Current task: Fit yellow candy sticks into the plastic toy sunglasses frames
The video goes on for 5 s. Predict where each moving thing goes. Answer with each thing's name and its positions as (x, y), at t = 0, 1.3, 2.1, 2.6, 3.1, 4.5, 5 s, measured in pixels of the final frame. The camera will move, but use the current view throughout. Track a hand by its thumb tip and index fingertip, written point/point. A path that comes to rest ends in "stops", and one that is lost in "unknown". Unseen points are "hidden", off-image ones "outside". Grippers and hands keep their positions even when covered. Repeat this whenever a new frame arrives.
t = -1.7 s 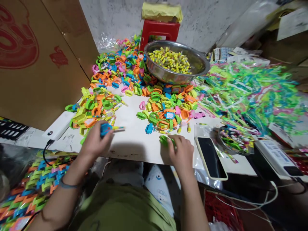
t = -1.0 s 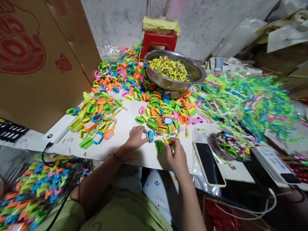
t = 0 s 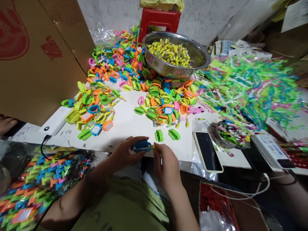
blue plastic toy frame: (141, 147) (98, 119) stops
green plastic toy frame: (140, 110) (140, 111) (139, 143) (141, 152) (135, 153) (126, 181) (125, 185)
yellow candy stick: hidden hidden (149, 147) (149, 153) hidden hidden (137, 189)
left hand: (144, 153)/(147, 138) (142, 116)/(142, 114) (143, 151)/(143, 136) (146, 155)/(145, 151) (136, 159)/(135, 160) (125, 185)/(130, 190) (124, 194)/(122, 204)
right hand: (155, 150)/(152, 146) (166, 128)/(167, 128) (153, 149)/(150, 147) (150, 154)/(150, 157) (141, 158)/(141, 162) unknown

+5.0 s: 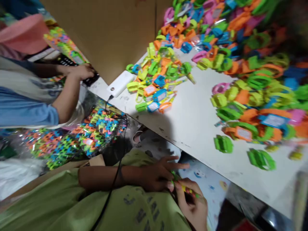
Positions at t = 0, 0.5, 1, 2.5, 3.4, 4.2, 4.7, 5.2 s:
green plastic toy frame: (175, 178) (175, 133) hidden hidden hidden hidden hidden hidden
yellow candy stick: (188, 190) (193, 126) hidden hidden hidden hidden hidden hidden
green plastic toy frame: (223, 144) (223, 144) (223, 144) hidden (210, 161) (185, 144) (193, 154) (183, 150)
yellow candy stick: hidden hidden hidden (213, 159) (246, 182) (252, 199) outside outside
left hand: (173, 185)/(169, 193) (184, 137)/(179, 136) (225, 135)/(228, 127) unknown
right hand: (177, 182)/(176, 182) (217, 166)/(223, 159) (262, 146)/(260, 140) (221, 169)/(219, 159) (246, 183)/(244, 177) (263, 208)/(254, 198) outside outside

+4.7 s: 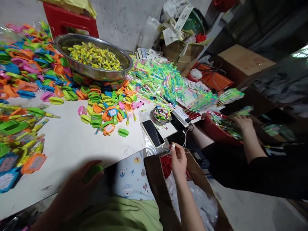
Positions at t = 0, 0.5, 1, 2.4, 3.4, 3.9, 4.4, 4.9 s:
green plastic toy frame: (93, 173) (87, 179) (87, 174) (97, 172) outside hidden hidden hidden
yellow candy stick: (173, 146) (167, 109) hidden hidden hidden hidden hidden hidden
yellow candy stick: hidden hidden hidden (113, 167) (16, 149) hidden hidden hidden
orange plastic toy frame: (109, 129) (109, 129) (109, 129) (109, 129) (109, 129) (109, 129) (104, 135) (97, 147)
yellow candy stick: hidden hidden hidden hidden hidden hidden (115, 145) (111, 157)
green plastic toy frame: (123, 133) (123, 133) (123, 133) (123, 133) (117, 131) (117, 132) stops
left hand: (100, 171)/(100, 163) (94, 176)/(94, 166) (93, 173)/(92, 162) (106, 175)/(104, 162) (13, 156)/outside (106, 129)/(105, 121) (104, 140)/(107, 133) (95, 150)/(95, 141)
right hand: (173, 146)/(173, 142) (165, 109)/(164, 105) (133, 130)/(132, 126) (115, 168)/(112, 166) (114, 132)/(115, 128) (108, 132)/(109, 130) (119, 153)/(113, 152) (112, 158)/(109, 154)

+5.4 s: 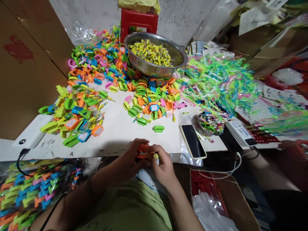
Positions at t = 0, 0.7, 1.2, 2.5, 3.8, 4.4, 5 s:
orange plastic toy frame: (143, 151) (140, 145) (145, 153) (140, 149) hidden hidden hidden
yellow candy stick: (156, 157) (150, 154) (153, 157) (147, 153) hidden hidden hidden
bunch of colorful plastic toy frames: (147, 110) (147, 110) (147, 110) (147, 110) (147, 110) (147, 108) (154, 122)
left hand: (147, 161)/(147, 144) (141, 150)/(144, 153) (146, 157)/(150, 162) (143, 156)/(143, 156) (139, 112)/(129, 101) (140, 110)/(132, 101) (145, 121)/(142, 112)
right hand: (149, 152)/(148, 152) (150, 155)/(148, 150) (149, 159)/(148, 151) (150, 155)/(147, 153) (164, 107)/(165, 102) (159, 101)/(161, 95) (159, 121)/(157, 118)

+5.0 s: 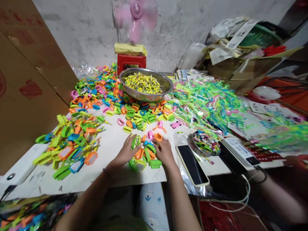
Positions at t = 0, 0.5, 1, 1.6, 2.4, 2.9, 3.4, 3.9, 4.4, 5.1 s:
bunch of colorful plastic toy frames: (146, 148) (136, 155) stops
green plastic toy frame: hidden (132, 169) (134, 173) (127, 180) (125, 186) (112, 167) hidden hidden hidden hidden
yellow candy stick: hidden (159, 147) (146, 184) (138, 180) (133, 184) (126, 165) hidden hidden hidden hidden
green plastic toy frame: hidden hidden hidden hidden hidden hidden hidden (126, 164) (125, 175) (123, 179)
yellow candy stick: hidden hidden (168, 161) (168, 161) (168, 161) (168, 161) (166, 158) (140, 174) (136, 180) (131, 181)
left hand: (139, 145)/(136, 135) (132, 168)/(133, 162) (131, 181)/(127, 169) (134, 185)/(134, 168) (133, 193)/(131, 183) (119, 166)/(115, 171) (112, 147)/(111, 136) (130, 168)/(128, 158) (130, 184)/(131, 167) (130, 182)/(127, 172)
right hand: (154, 143)/(151, 140) (161, 145)/(158, 141) (145, 185)/(141, 181) (142, 185)/(139, 181) (136, 193)/(132, 188) (152, 172)/(154, 164) (165, 161)/(167, 156) (143, 175)/(141, 167) (141, 180)/(141, 176) (135, 183)/(136, 183)

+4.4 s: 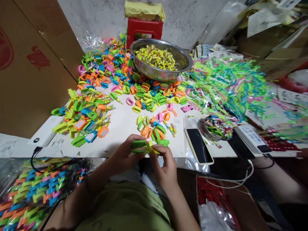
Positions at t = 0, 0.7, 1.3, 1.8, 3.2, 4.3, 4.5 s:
yellow candy stick: (152, 150) (144, 152) hidden hidden hidden hidden hidden
green plastic toy frame: hidden (141, 126) (141, 126) (139, 127) (135, 157) hidden hidden
yellow candy stick: hidden hidden (173, 133) (158, 142) (141, 157) hidden hidden
yellow plastic toy frame: hidden (140, 120) (140, 120) (140, 120) (140, 120) (144, 133) (144, 147)
yellow candy stick: hidden hidden hidden hidden hidden (166, 138) (153, 150)
left hand: (144, 154)/(144, 140) (142, 153)/(139, 145) (135, 124)/(134, 118) (139, 125)/(137, 127) (144, 161)/(143, 154) (146, 137)/(142, 130) (148, 153)/(146, 140)
right hand: (154, 152)/(153, 149) (145, 155)/(146, 155) (172, 135)/(173, 135) (158, 144)/(157, 139) (142, 164)/(142, 163) (167, 139)/(167, 133) (156, 149)/(150, 143)

